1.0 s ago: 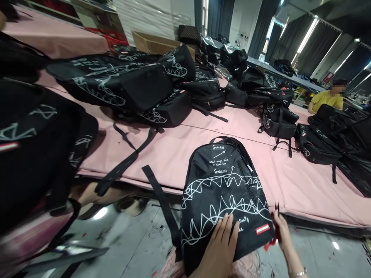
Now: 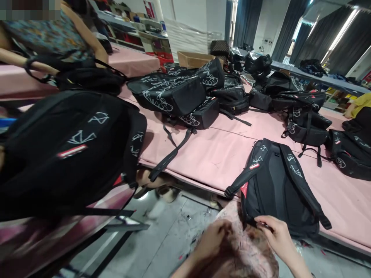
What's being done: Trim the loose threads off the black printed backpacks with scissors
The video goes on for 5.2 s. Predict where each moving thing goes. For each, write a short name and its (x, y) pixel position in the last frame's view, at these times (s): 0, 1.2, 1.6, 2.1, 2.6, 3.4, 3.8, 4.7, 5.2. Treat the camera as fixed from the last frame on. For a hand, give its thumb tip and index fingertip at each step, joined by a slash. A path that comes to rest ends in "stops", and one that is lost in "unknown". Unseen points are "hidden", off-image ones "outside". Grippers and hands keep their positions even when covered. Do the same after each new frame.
black backpack with white print: (277, 187) (280, 190) (282, 190) (281, 190) (281, 191) (281, 193) (279, 195) stops
red-handled thread snips: (260, 224) (269, 216) (270, 217) (268, 215) (265, 212) (251, 184) (254, 195) (252, 199) (252, 200)
left hand: (230, 226)/(230, 233) (251, 210)/(251, 203) (253, 213)/(254, 207) (253, 213)/(254, 208) (252, 215)/(253, 207) (239, 204)/(238, 191) (236, 202)/(240, 201) (241, 204)/(242, 199) (244, 206)/(243, 200)
right hand: (262, 226)/(254, 222) (269, 222)/(265, 214) (268, 221)/(264, 214) (267, 219)/(263, 212) (264, 216)/(262, 213) (244, 185)/(249, 186) (255, 197)/(253, 192) (252, 202)/(248, 198) (249, 202)/(248, 200)

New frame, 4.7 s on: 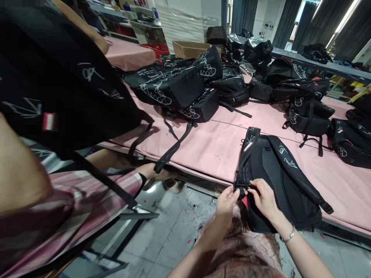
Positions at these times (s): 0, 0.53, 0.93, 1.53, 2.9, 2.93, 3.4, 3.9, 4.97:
red-handled thread snips: (252, 186) (252, 187) (264, 184) (251, 187) (254, 189) (255, 188) (266, 180) (263, 186) (256, 204)
left hand: (241, 190)/(242, 186) (244, 192)/(243, 187) (240, 189)/(240, 188) (243, 190)/(243, 189) (243, 192)/(241, 188) (243, 192)/(242, 187) (234, 212)/(238, 200) (192, 195)/(194, 185) unknown
right hand: (252, 188)/(248, 185) (249, 189)/(248, 186) (261, 186)/(261, 182) (252, 189)/(248, 185) (254, 189)/(251, 188) (255, 188)/(252, 187) (256, 177)/(256, 177) (258, 186)/(262, 181) (256, 206)/(250, 202)

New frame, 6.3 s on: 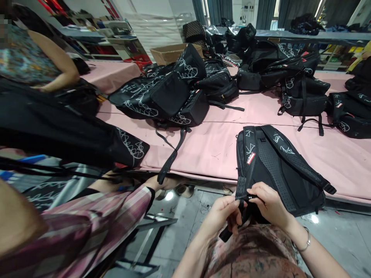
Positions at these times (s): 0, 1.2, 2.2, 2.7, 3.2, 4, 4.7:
red-handled thread snips: (250, 196) (238, 184) (241, 194) (249, 189) (255, 195) (263, 192) (254, 194)
left hand: (240, 200)/(245, 207) (232, 183)/(234, 181) (232, 189)/(234, 189) (237, 187)/(234, 195) (244, 193)/(241, 194) (244, 190)/(244, 195) (243, 189)/(241, 193)
right hand: (253, 197)/(247, 194) (239, 188)/(235, 185) (239, 194)/(235, 191) (242, 194)/(243, 192) (256, 197)/(253, 191) (258, 192)/(255, 190) (254, 195)/(250, 191)

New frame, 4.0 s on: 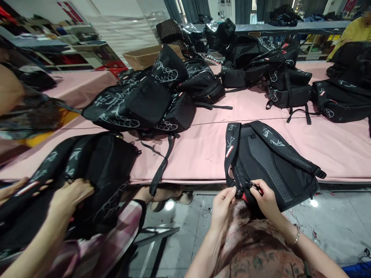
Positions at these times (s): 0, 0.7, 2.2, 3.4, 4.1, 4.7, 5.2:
black backpack with white print: (271, 164) (272, 164) (265, 173) (263, 174) (261, 174) (256, 175) (249, 177)
red-handled thread snips: (256, 188) (248, 191) (250, 181) (239, 175) (245, 165) (243, 164) (238, 159)
left hand: (237, 190)/(238, 193) (236, 188)/(235, 193) (220, 203)/(220, 195) (216, 173)/(221, 177) (237, 174)/(236, 166) (233, 174)/(233, 166) (222, 178)/(224, 165)
right hand: (252, 189)/(249, 187) (248, 192)/(244, 189) (241, 180)/(247, 182) (240, 175)/(238, 176) (247, 167)/(245, 168) (244, 165)/(243, 166) (238, 160)/(238, 160)

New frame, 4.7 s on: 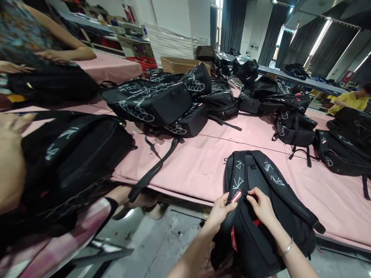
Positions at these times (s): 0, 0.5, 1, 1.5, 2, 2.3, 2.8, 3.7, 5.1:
black backpack with white print: (262, 212) (255, 212) (249, 209) (248, 207) (248, 208) (247, 209) (244, 206) (244, 205) (247, 211)
red-handled thread snips: (249, 195) (245, 188) (239, 183) (239, 181) (234, 186) (230, 188) (241, 178) (237, 177) (235, 186)
left hand: (239, 205)/(239, 195) (227, 206)/(230, 191) (222, 203)/(227, 190) (222, 202)/(227, 190) (223, 204)/(229, 192) (226, 205)/(230, 191) (217, 199)/(224, 180) (218, 199)/(226, 181) (228, 200)/(232, 182)
right hand: (250, 197)/(248, 197) (245, 189)/(244, 189) (240, 183)/(239, 184) (239, 181)/(239, 183) (232, 187)/(233, 187) (229, 190)/(229, 191) (242, 179)/(239, 177) (237, 179)/(235, 179) (236, 186)/(232, 187)

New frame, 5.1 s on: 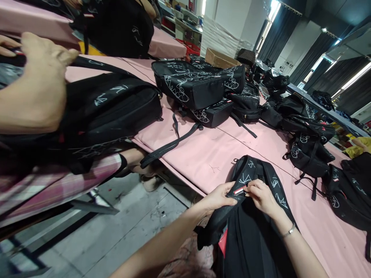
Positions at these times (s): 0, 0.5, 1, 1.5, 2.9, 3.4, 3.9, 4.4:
black backpack with white print: (255, 224) (259, 228) (266, 229) (262, 224) (250, 204) (254, 206) (255, 205) (253, 203)
red-handled thread snips: (247, 192) (255, 208) (257, 211) (325, 266) (259, 255) (269, 249) (266, 243) (254, 260)
left hand: (240, 205)/(246, 188) (249, 212)/(253, 189) (255, 214)/(255, 193) (255, 269)/(267, 256) (248, 230)/(246, 235) (251, 230)/(252, 240) (252, 230)/(251, 236) (262, 217)/(254, 224)
right hand: (248, 193)/(244, 192) (258, 212)/(255, 205) (261, 216)/(257, 210) (317, 257)/(314, 252) (249, 256)/(254, 245) (270, 250)/(266, 246) (268, 246)/(265, 245) (247, 261)/(248, 254)

